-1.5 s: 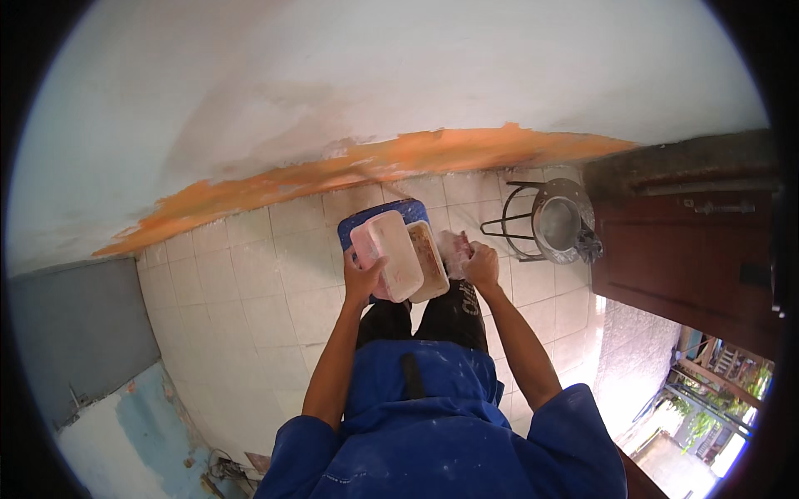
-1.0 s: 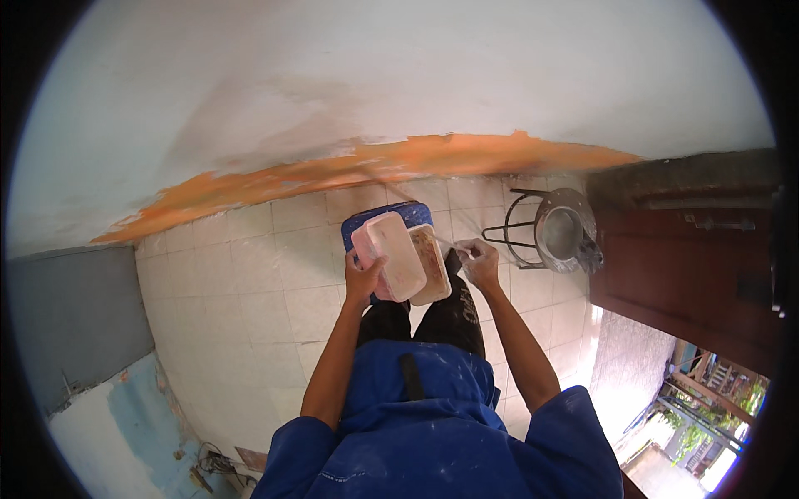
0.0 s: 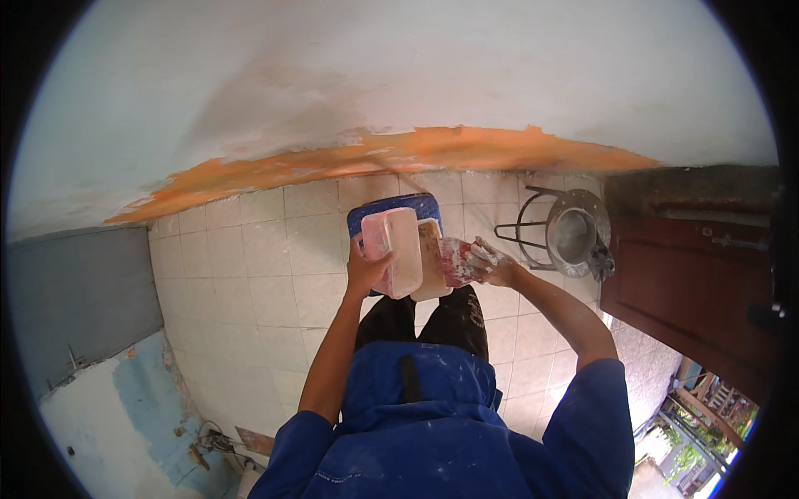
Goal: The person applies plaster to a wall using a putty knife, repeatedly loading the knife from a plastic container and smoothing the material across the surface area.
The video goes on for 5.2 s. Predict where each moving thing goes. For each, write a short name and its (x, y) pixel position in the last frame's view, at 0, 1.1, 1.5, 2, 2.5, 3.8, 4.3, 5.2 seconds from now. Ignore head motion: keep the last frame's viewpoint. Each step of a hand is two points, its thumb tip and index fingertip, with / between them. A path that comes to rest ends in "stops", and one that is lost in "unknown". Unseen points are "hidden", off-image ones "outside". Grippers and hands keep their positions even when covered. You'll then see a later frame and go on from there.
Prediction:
pink plastic container: (392, 252) (383, 237) (376, 236) (372, 224) (367, 230) (381, 244) (397, 247) (369, 258)
red putty knife: (461, 262) (427, 244) (398, 234) (389, 222) (389, 221) (390, 287) (410, 286) (476, 252)
left hand: (394, 254)/(366, 235) (375, 269)/(352, 222) (381, 274)/(339, 221) (373, 278)/(332, 215) (370, 285)/(327, 222) (369, 305)/(359, 230) (381, 305)/(360, 219) (343, 258)/(355, 252)
right hand: (479, 276)/(469, 268) (440, 266)/(442, 255) (417, 266)/(411, 256) (407, 244)/(399, 231) (415, 249)/(407, 237) (422, 305)/(413, 293) (432, 306)/(429, 293) (475, 269)/(479, 260)

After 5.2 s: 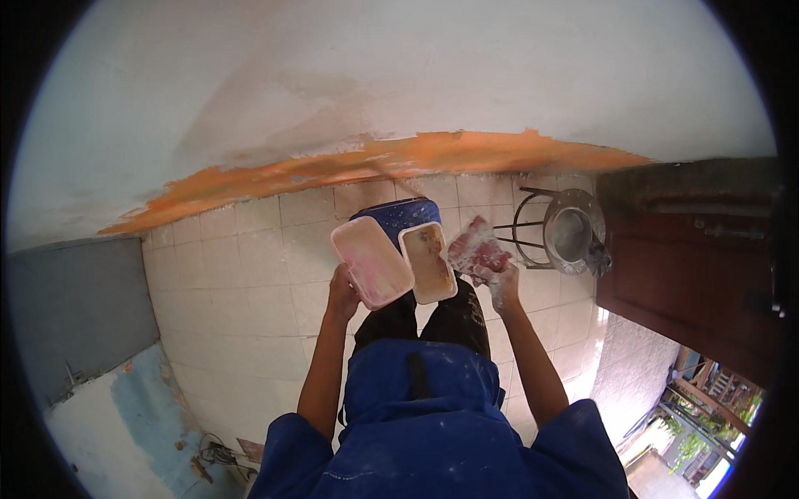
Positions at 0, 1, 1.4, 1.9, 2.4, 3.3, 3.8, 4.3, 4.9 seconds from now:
pink plastic container: (372, 262) (399, 272) (399, 273) (395, 271) (394, 269) (385, 274) (386, 280) hidden hidden
red putty knife: (477, 251) (450, 268) (458, 268) (498, 244) (467, 264) (468, 271) (425, 262) (353, 311) (357, 309)
left hand: (346, 263)/(357, 257) (384, 276)/(377, 267) (384, 276)/(376, 269) (375, 275)/(376, 266) (355, 273)/(386, 249) (345, 291)/(377, 234) (330, 290)/(366, 236) unknown
right hand: (477, 267)/(481, 258) (461, 283)/(460, 270) (468, 281)/(469, 268) (498, 262)/(502, 249) (483, 270)/(481, 253) (487, 290)/(498, 268) (436, 288)/(445, 267) (376, 322)/(380, 309) (392, 337)/(390, 316)

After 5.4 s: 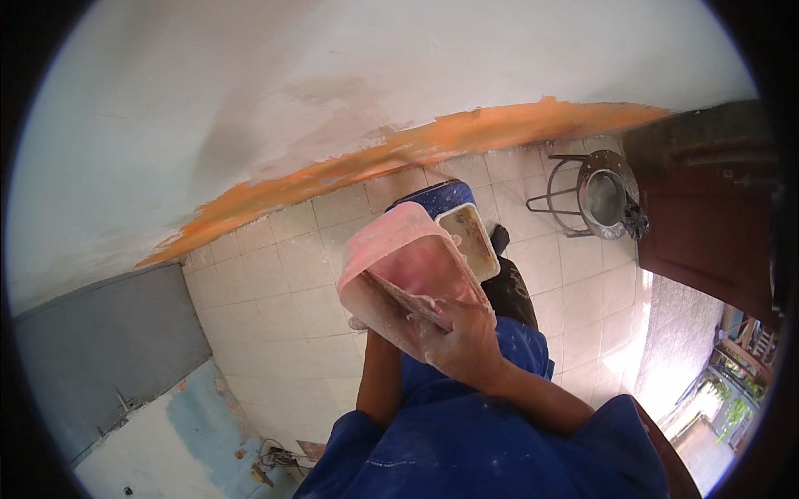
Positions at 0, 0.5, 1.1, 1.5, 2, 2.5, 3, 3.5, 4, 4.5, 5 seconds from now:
pink plastic container: hidden hidden (416, 257) (420, 263) (412, 264) (413, 268) (421, 275) (428, 255) (379, 299) (395, 289) (450, 251)
red putty knife: (409, 302) (436, 319) (513, 224) (478, 253) (501, 247) (520, 220) (507, 223) (521, 219) (486, 251) (529, 243) (551, 237)
right hand: (420, 322)/(423, 305) (445, 338)/(444, 313) (516, 241)/(514, 232) (492, 269)/(484, 250) (513, 268)/(507, 251) (527, 230)/(529, 221) (524, 240)/(518, 218) (522, 242)/(525, 228) (501, 262)/(487, 242) (538, 256)/(532, 238) (559, 261)/(554, 250)

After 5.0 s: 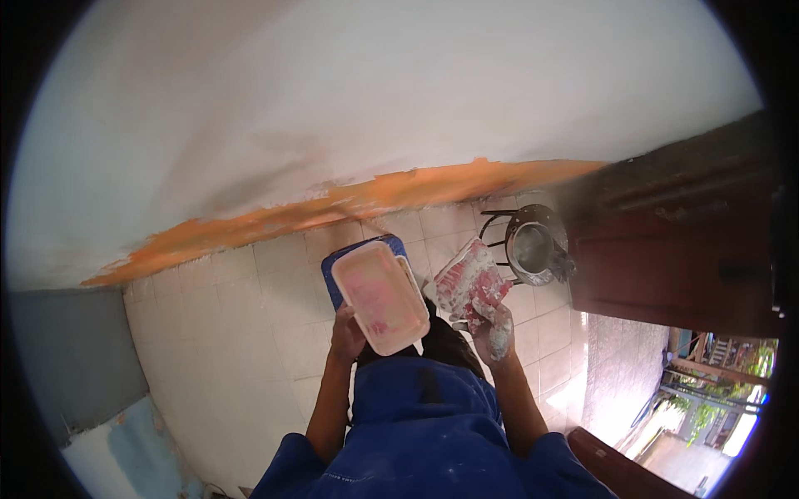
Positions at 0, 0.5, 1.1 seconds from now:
pink plastic container: (381, 297) (451, 293) (511, 288)
red putty knife: (471, 282) (539, 282) (551, 280)
left hand: (354, 310)/(368, 293) (420, 308)/(428, 273) (493, 292)/(495, 284)
right hand: (479, 302)/(475, 294) (551, 298)/(548, 288) (556, 285)/(557, 285)

